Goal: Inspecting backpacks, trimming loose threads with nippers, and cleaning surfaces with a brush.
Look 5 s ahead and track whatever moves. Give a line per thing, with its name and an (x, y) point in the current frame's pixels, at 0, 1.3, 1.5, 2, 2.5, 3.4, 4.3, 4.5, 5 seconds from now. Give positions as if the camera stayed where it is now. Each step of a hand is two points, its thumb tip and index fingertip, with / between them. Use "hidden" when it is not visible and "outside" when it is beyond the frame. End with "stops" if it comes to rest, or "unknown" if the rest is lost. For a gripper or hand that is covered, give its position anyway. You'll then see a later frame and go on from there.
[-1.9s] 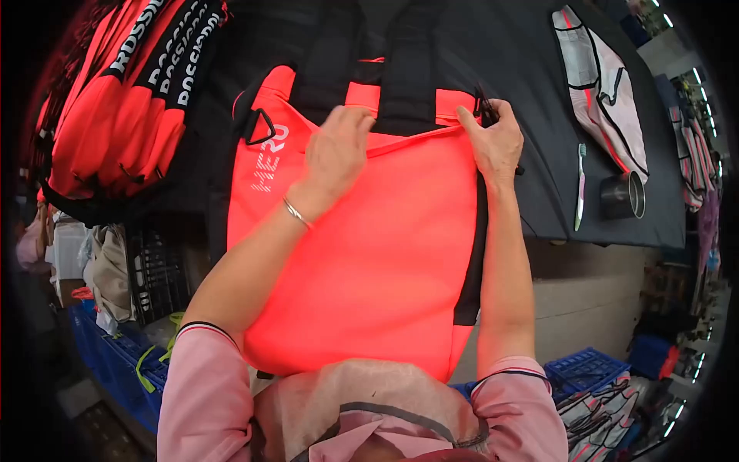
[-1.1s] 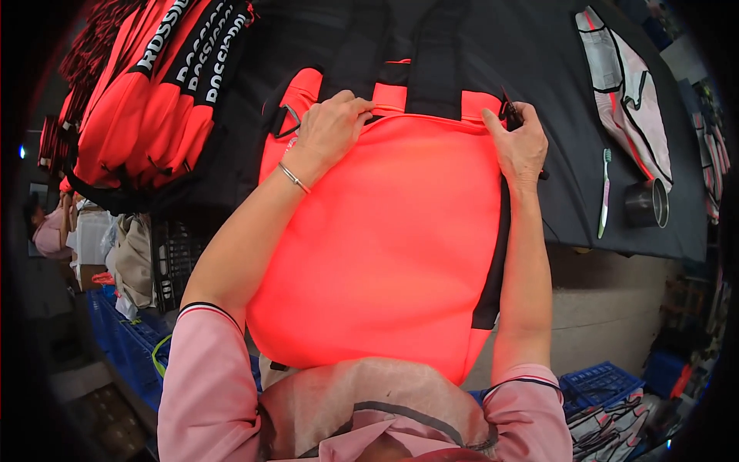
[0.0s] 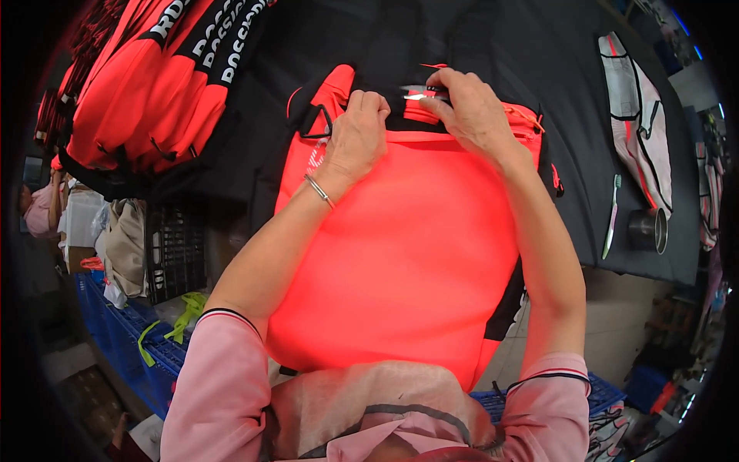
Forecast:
neon red HERO backpack with black straps: (398, 237) (386, 224) (384, 225) (381, 227) (381, 235) (380, 232) (377, 233) (382, 227) (400, 224)
black thread nippers: (425, 92) (454, 94) (452, 95) (452, 92) (363, 108) (404, 105) (437, 66) (466, 86) (535, 127)
left hand: (384, 112)/(380, 109) (338, 102)/(323, 48) (333, 109)/(310, 66) (322, 120)/(330, 102) (321, 130)/(339, 99) (322, 126)/(335, 103) (312, 130)/(333, 101) (329, 107)/(337, 87) (423, 148)/(429, 109)
right hand: (427, 94)/(435, 79) (444, 94)/(451, 82) (443, 99)/(447, 84) (430, 86)/(436, 87) (369, 112)/(351, 95) (392, 117)/(406, 102) (417, 75)/(432, 60) (446, 93)/(467, 75) (527, 103)/(527, 112)

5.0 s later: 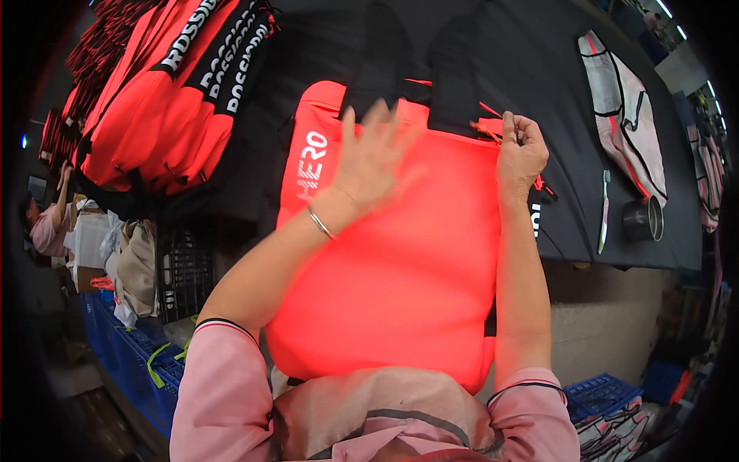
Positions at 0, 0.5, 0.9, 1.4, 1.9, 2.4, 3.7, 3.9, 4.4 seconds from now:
neon red HERO backpack with black straps: (398, 237) (403, 232) (406, 239) (398, 247) (407, 254) (401, 258) stops
black thread nippers: (518, 134) (556, 99) (487, 48) (502, 111) (510, 230) (467, 237) (458, 301) stops
left hand: (415, 164)/(418, 128) (431, 218)/(434, 172) (435, 213)/(440, 172) (351, 40)/(354, 39) (466, 246)/(479, 222) (427, 305)/(432, 275) (423, 295)/(426, 287) (424, 299)/(429, 289) (421, 303)/(430, 289)
right hand: (508, 112)/(509, 121) (541, 78)/(524, 88) (468, 50)/(471, 61) (463, 139)/(466, 107) (478, 223)/(483, 205) (430, 248)/(429, 253) (452, 303)/(464, 297) stops

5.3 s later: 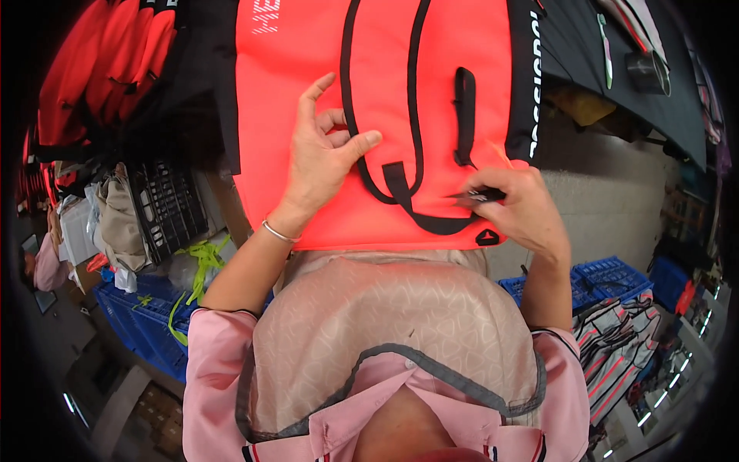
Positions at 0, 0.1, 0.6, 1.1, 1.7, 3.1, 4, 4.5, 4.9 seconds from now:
black thread nippers: (478, 196) (503, 203) (467, 124) (488, 89) (470, 101) (479, 67) (417, 79) (474, 161) (452, 177)
left hand: (382, 136)/(341, 83) (376, 125)/(336, 74) (388, 121)/(368, 81) (400, 168)/(411, 143) (369, 159)/(385, 151) (405, 146)/(392, 155) (417, 163)/(408, 162) (418, 167)/(414, 155) (414, 164)/(412, 153)
right hand: (473, 202)/(467, 188) (487, 210)/(485, 195) (433, 127)/(439, 117) (451, 81)/(458, 82) (435, 97)/(443, 101) (463, 69)/(469, 62) (403, 85)/(414, 84) (468, 173)/(479, 139) (458, 191)/(465, 168)

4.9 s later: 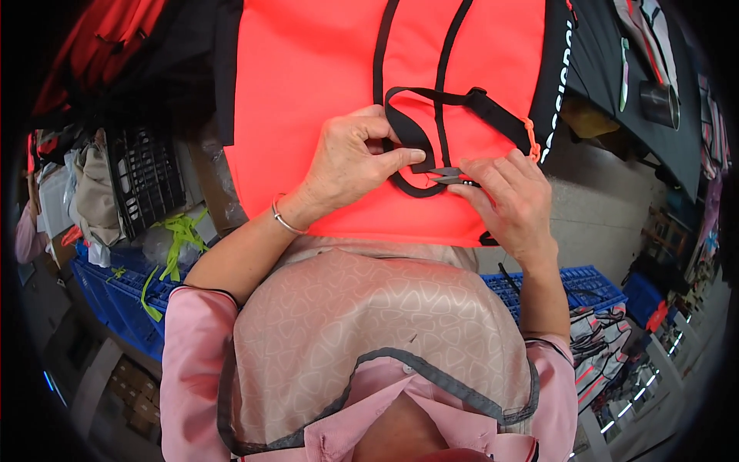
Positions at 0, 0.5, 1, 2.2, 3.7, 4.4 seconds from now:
black thread nippers: (455, 176) (453, 173) (451, 171) hidden (458, 169) (438, 175)
right hand: (459, 191)/(471, 169) (458, 188)/(467, 164) (455, 186)/(462, 161) (467, 190)/(451, 169) (462, 184)/(468, 159) (463, 189)/(463, 178)

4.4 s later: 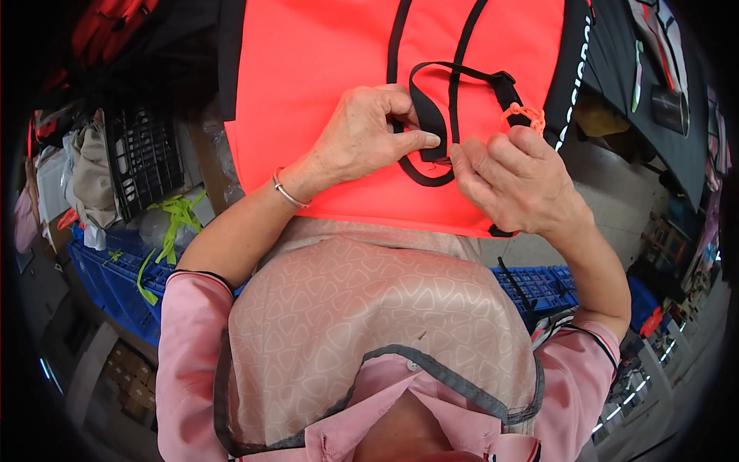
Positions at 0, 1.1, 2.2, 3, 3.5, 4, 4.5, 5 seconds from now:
neon red HERO backpack with black straps: (395, 64) (397, 61) (398, 57) (396, 57) (396, 59) (403, 52) (420, 14) (410, 30)
black thread nippers: (450, 161) (462, 174) (507, 168) (463, 156) (480, 158) (561, 131) outside outside
left hand: (428, 141)/(417, 132) (430, 140)/(414, 131) (434, 132)/(433, 122) (434, 132)/(428, 125) (435, 134)/(426, 131) (437, 193)/(438, 165) (451, 150)/(434, 147) outside
right hand: (475, 177)/(477, 165) (468, 168)/(445, 145) (497, 175)/(510, 159) (473, 167)/(488, 157) (485, 166)/(498, 153) (555, 137)/(561, 130) outside outside

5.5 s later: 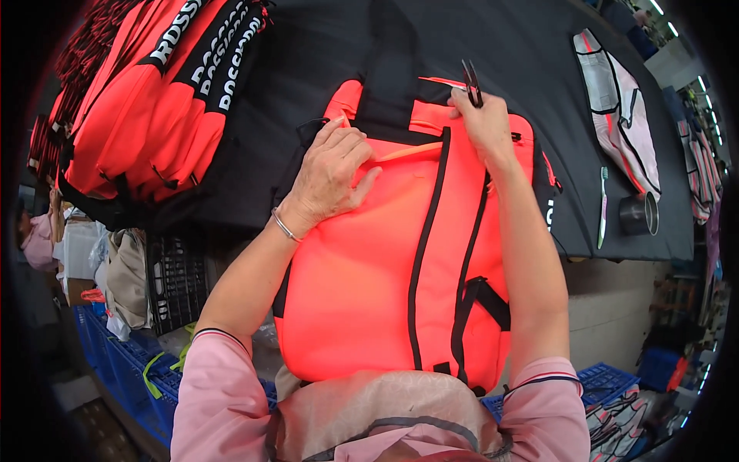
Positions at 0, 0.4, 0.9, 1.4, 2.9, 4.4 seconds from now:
neon red HERO backpack with black straps: (406, 237) (400, 240) (400, 240) (389, 276) (407, 253) (405, 254)
black thread nippers: (472, 84) (441, 49) (446, 105) (530, 199) (427, 281) (432, 275)
left hand: (371, 168)/(369, 158) (380, 173)/(368, 171) (313, 19)/(323, 22) (456, 241)/(468, 200) (391, 283)/(395, 268) (394, 281)/(399, 267)
right hand: (454, 89)/(452, 105) (421, 54)/(428, 68) (414, 100)/(424, 127) (506, 171)/(508, 169) (431, 287)/(438, 280) (435, 280)/(442, 273)

